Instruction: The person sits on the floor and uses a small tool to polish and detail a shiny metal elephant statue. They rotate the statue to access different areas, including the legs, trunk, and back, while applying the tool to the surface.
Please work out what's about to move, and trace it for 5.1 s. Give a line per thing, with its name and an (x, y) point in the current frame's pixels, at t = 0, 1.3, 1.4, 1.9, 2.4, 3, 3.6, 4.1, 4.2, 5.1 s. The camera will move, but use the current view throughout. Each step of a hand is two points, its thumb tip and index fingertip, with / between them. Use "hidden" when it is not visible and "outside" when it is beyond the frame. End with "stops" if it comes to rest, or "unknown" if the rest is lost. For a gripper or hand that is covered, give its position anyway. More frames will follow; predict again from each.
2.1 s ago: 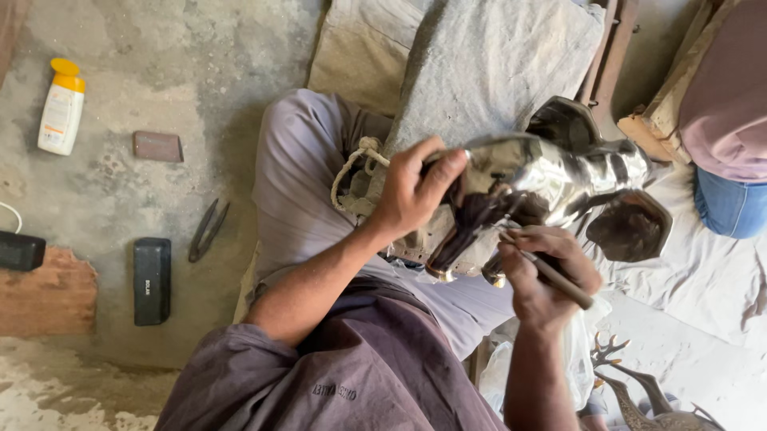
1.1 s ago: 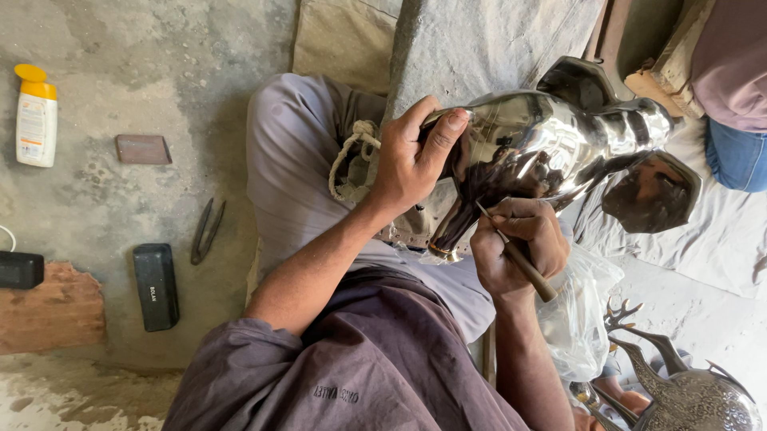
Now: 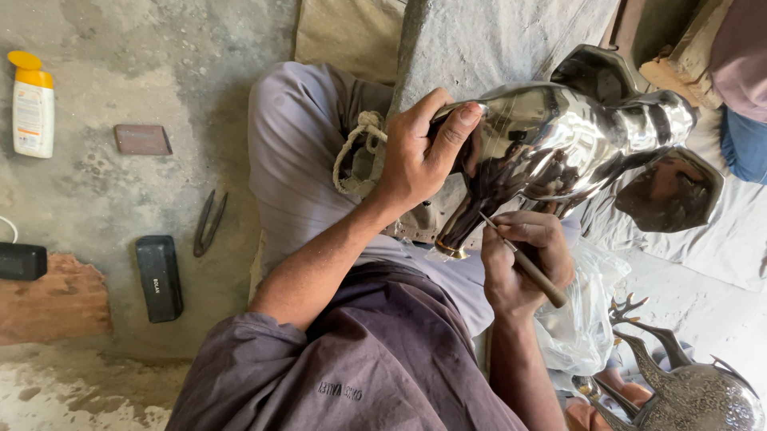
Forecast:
shiny metal elephant statue: (566, 140) (532, 130) (535, 132) (544, 151) (547, 156) (557, 161) (566, 169) (570, 170) stops
wooden-handled engraving tool: (524, 262) (563, 209) (569, 214) (559, 248) (544, 266) (542, 284) (536, 291) (521, 294) stops
left hand: (473, 115)/(458, 134) (465, 145)/(462, 158) (471, 148)/(465, 163) (482, 166)/(478, 175) (491, 166)/(487, 174) (500, 168)/(496, 176) (500, 170)/(491, 177) (501, 166)/(492, 176) stops
right hand: (492, 227)/(503, 237) (534, 162)/(543, 179) (540, 169)/(550, 182) (537, 198)/(541, 215) (517, 210)/(529, 231) (515, 232)/(527, 251) (518, 248)/(528, 263) (504, 253)/(514, 270) (500, 255)/(510, 271) (491, 263)/(502, 272)

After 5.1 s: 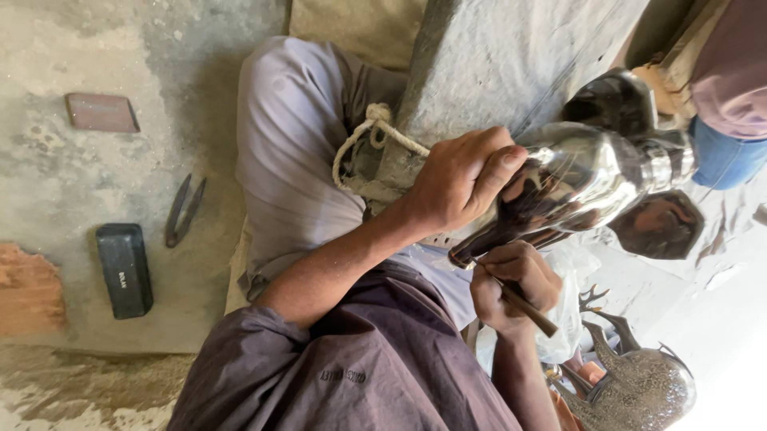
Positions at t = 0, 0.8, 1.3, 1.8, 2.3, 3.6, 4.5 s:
shiny metal elephant statue: (593, 174) (595, 155) (595, 156) (594, 155) (594, 157) (602, 168) (604, 176)
wooden-handled engraving tool: (515, 298) (644, 230) (620, 252) (595, 266) (585, 277) (552, 285) (533, 292)
left hand: (517, 156)/(501, 165) (526, 162)/(506, 166) (531, 163)/(516, 165) (534, 161)/(513, 163) (537, 160)/(516, 160) (529, 165)/(520, 166) (529, 162)/(514, 164)
right hand: (488, 262)/(500, 272) (616, 187)/(618, 198) (597, 199)/(600, 214) (563, 208)/(578, 227) (549, 220)/(565, 237) (532, 241)/(542, 257) (517, 252)/(521, 267)

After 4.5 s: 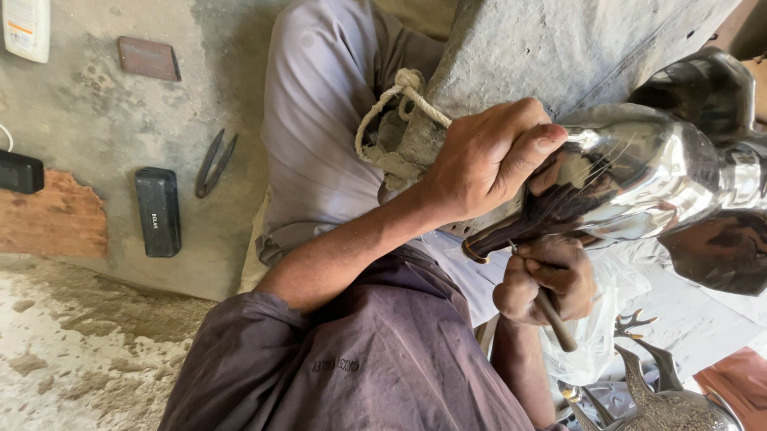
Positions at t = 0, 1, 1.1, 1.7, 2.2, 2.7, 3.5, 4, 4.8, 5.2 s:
shiny metal elephant statue: (653, 170) (656, 172) (657, 173) (647, 129) (646, 79) (614, 51) (596, 62) (580, 75) (579, 97) (593, 75)
wooden-handled engraving tool: (543, 302) (522, 301) (518, 300) (666, 297) outside (639, 295) (611, 274) (611, 286) (593, 295) (609, 281)
left hand: (555, 142)/(541, 146) (551, 138)/(552, 135) (548, 137)/(545, 136) (474, 62)/(473, 110) (433, 169)/(454, 188) (469, 191)/(462, 194) (470, 196)/(464, 191) (469, 194)/(465, 185) (477, 199)/(470, 191) (478, 195)/(471, 191)
right hand: (532, 253)/(534, 270) (503, 255)/(512, 274) (501, 256)/(510, 274) (666, 256)/(666, 266) outside (627, 268)/(630, 259) (596, 254)/(598, 254) (592, 260)/(597, 264) (574, 262)/(584, 272) (595, 259)/(602, 258)

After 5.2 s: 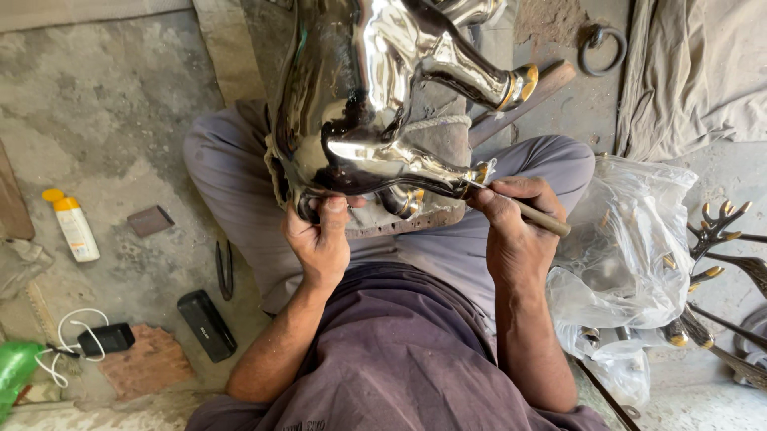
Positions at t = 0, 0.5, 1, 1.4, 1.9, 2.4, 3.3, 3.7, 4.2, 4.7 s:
shiny metal elephant statue: (360, 54) (361, 60) (363, 68) (368, 88) (384, 92) (384, 53) (379, 49) (375, 48) (382, 50) (388, 48)
wooden-handled engraving tool: (519, 208) (518, 210) (512, 221) (520, 220) (525, 206) (526, 110) (503, 113) (499, 126) (484, 157) (481, 164)
left hand: (338, 199)/(339, 198) (337, 202)/(339, 196) (342, 196)/(344, 198) (349, 192)/(347, 193) (355, 191)/(353, 185) (354, 190)/(356, 195) (354, 205)/(348, 209) (356, 205)/(349, 210) (357, 205)/(344, 215) (362, 197)/(350, 205)
right hand: (491, 195)/(499, 190) (485, 196)/(493, 192) (481, 204)/(488, 203) (473, 210)/(479, 209) (474, 205)/(485, 198) (484, 94)/(492, 93) (468, 89)/(478, 90) (461, 106)/(476, 105) (443, 134)/(457, 134) (432, 146)/(449, 146)

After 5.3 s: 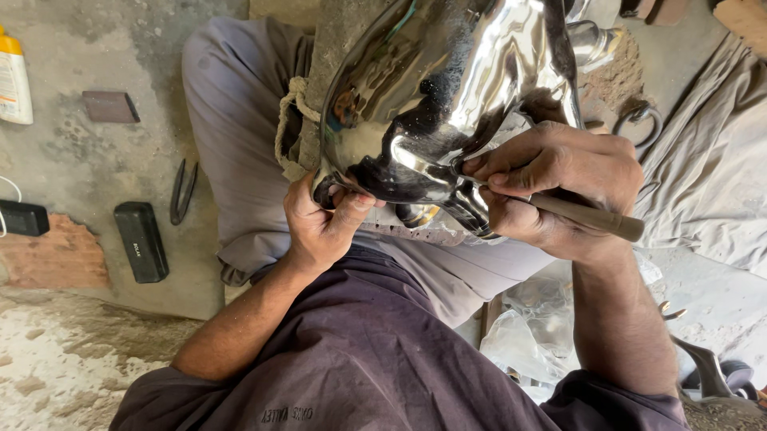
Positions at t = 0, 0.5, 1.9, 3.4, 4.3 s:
wooden-handled engraving tool: (554, 206) (566, 216) (574, 185) (547, 223) (569, 235)
right hand: (483, 182)/(509, 188) (490, 200)/(517, 204) (541, 157)/(553, 159) (481, 198)/(500, 197) (500, 223)/(524, 225)

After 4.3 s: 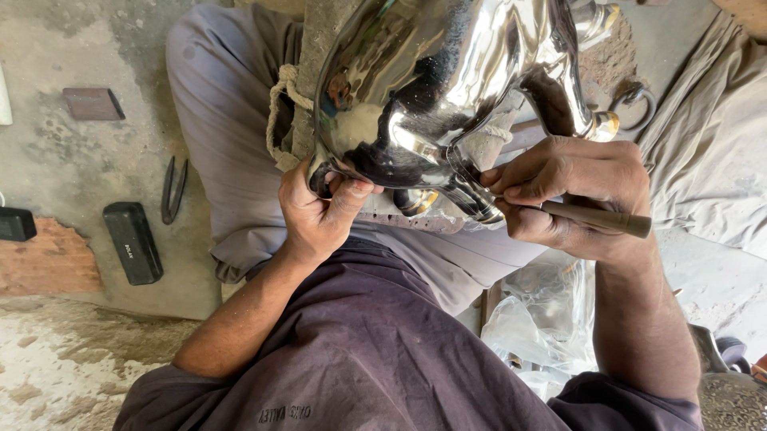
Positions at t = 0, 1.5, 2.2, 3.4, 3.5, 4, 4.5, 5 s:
shiny metal elephant statue: (461, 46) (463, 57) (500, 58) (499, 53) (500, 53) (507, 45) (481, 52) (448, 41)
wooden-handled engraving tool: (569, 212) (534, 212) (566, 172) (545, 190) (542, 191) (533, 205) (521, 218) (526, 208)
left hand: (368, 181)/(362, 176) outside/(252, 27) (417, 109)/(408, 13) (417, 103)/(403, 21) (415, 101)/(401, 19) (416, 100)/(404, 17) (414, 98)/(423, 20) (394, 92)/(415, 22)
right hand: (499, 204)/(523, 204) (540, 185)/(517, 157) (541, 159)/(554, 152) (511, 180)/(527, 179) (508, 184)/(524, 183) (498, 207)/(513, 202) (481, 183)/(505, 183) (481, 160)/(512, 164)

